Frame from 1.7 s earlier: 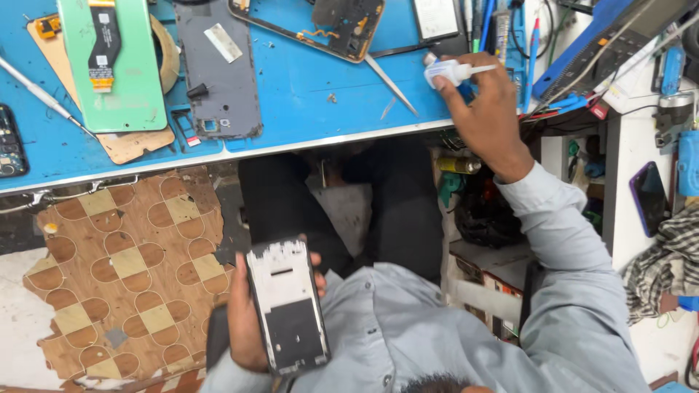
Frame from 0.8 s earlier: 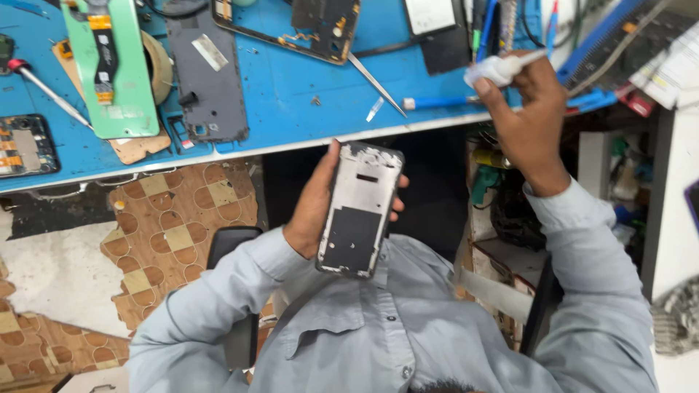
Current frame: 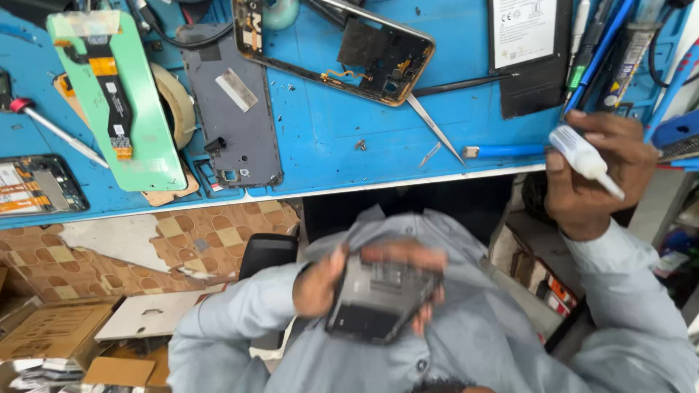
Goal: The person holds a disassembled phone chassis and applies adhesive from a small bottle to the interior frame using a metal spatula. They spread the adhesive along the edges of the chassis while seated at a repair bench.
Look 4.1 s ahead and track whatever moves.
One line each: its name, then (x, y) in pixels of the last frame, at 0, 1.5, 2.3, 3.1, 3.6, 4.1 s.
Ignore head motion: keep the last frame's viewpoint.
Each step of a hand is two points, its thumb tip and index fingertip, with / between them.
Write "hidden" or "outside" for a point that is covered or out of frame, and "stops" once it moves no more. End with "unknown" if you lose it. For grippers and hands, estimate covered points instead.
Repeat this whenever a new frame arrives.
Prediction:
disassembled phone chassis: (380, 297) (348, 263) (346, 258) (347, 258) (352, 264) (362, 256)
small white glue bottle: (581, 156) (590, 121) (572, 111) (577, 112) (585, 127) (447, 100)
left hand: (336, 247)/(433, 255) (296, 192)/(383, 198) (293, 191)/(378, 197) (296, 191)/(381, 197) (305, 189)/(387, 199) (324, 182)/(399, 184)
right hand: (547, 153)/(596, 140) (572, 123)/(594, 102) (584, 115)/(570, 92) (587, 115)/(572, 94) (559, 130)/(593, 103) (443, 102)/(463, 68)

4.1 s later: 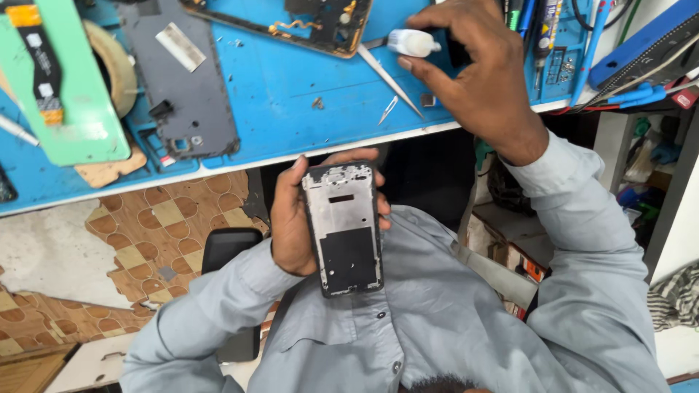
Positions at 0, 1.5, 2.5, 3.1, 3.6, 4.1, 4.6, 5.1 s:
disassembled phone chassis: (344, 229) (351, 224) (364, 252) (369, 254) (381, 260) (385, 259) (383, 259) (373, 259)
small white glue bottle: (412, 43) (393, 44) stops
small thin metal blade: (389, 109) hidden hidden (464, 55) (447, 149) (432, 232) (427, 229) (446, 178)
left hand: (297, 154)/(374, 152) (312, 151)/(376, 145) (341, 187)/(389, 195) (358, 201)/(378, 200) (383, 223)/(396, 223) (391, 228)/(407, 229) (389, 230)/(413, 224) (362, 235)/(395, 221)
right hand: (408, 62)/(423, 21) (389, 104)/(408, 87) (484, 65)/(488, 59) (479, 71)/(481, 65) (440, 208)/(448, 194) (450, 234)/(445, 224) (447, 235)/(440, 223) (459, 179)/(471, 170)

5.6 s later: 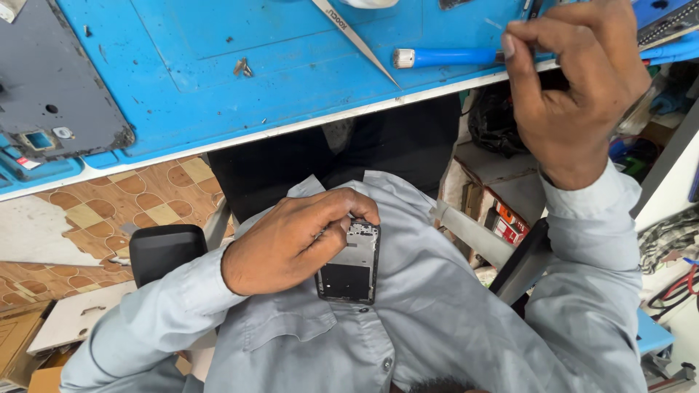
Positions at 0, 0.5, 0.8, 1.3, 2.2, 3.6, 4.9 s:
small thin metal blade: (495, 25) (486, 11) (449, 103) (399, 226) (507, 31) (404, 221) outside
left hand: (336, 233)/(369, 220) (337, 236)/(372, 221) (343, 235)/(379, 216) (348, 231)/(381, 215) (338, 234)/(377, 214) (352, 229)/(374, 198) (346, 237)/(368, 213)
right hand: (534, 52)/(536, 41) (517, 47)/(516, 34) (450, 198)/(452, 191) (434, 225)/(415, 222) (528, 65)/(538, 60) (423, 228)/(418, 215) (516, 13)/(525, 8)

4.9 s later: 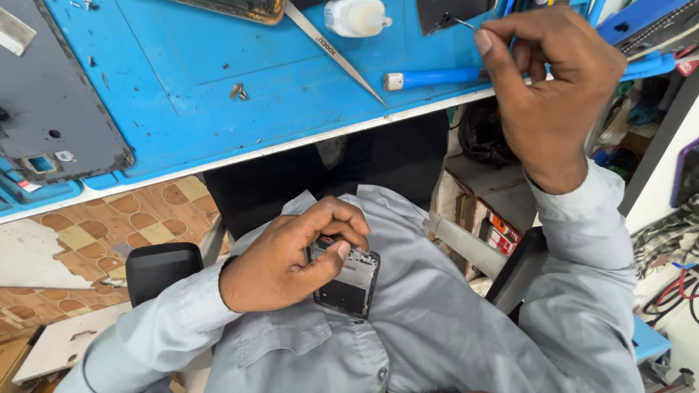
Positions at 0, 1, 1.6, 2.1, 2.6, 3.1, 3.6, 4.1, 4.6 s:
small thin metal blade: (465, 24) hidden (394, 251) (395, 250) (479, 28) (443, 26) (399, 250) (399, 251) hidden
left hand: (340, 251)/(360, 228) (346, 246)/(367, 223) (348, 247)/(370, 222) (348, 247)/(371, 224) (343, 248)/(365, 229) (342, 245)/(364, 227) (349, 249)/(371, 228) (353, 251)/(375, 229) (349, 250)/(369, 231)
right hand: (490, 43)/(497, 39) (426, 224)/(428, 214) (417, 248)/(406, 239) (421, 250)/(408, 240) (493, 56)/(498, 43) (473, 47)/(470, 36) (419, 250)/(410, 238) (419, 253)/(407, 241) (477, 83)/(486, 77)

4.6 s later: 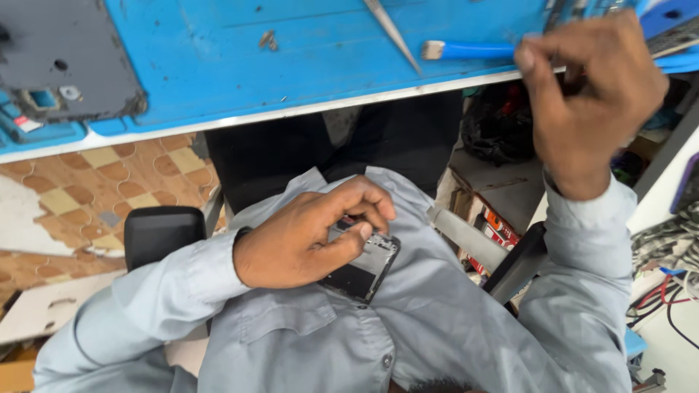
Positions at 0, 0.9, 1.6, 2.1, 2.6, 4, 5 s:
small thin metal blade: hidden hidden (411, 234) (411, 233) outside (412, 239) (360, 68)
right hand: (515, 64)/(528, 58) (463, 176)/(475, 174) (439, 233)/(432, 228) (443, 234)/(432, 227) (528, 35)/(534, 24) (417, 231)/(424, 225) (392, 55)/(395, 50)

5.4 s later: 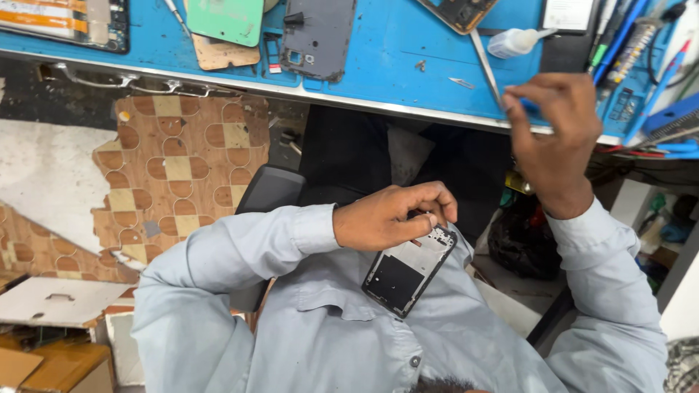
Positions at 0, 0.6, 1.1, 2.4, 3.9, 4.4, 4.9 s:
disassembled phone chassis: (410, 267) (400, 269) (396, 267) (402, 260) (387, 259) stops
small white glue bottle: (514, 43) (514, 43) (514, 43) (621, 82) (609, 85) stops
left hand: (435, 223)/(450, 218) (414, 230)/(433, 231) (410, 225)/(428, 229) (423, 208)/(444, 207) (397, 216)/(415, 222) stops
right hand: (507, 100)/(511, 94) (520, 136)/(525, 130) (612, 91)/(612, 83) (608, 95)/(632, 73) (596, 119)/(604, 88) stops

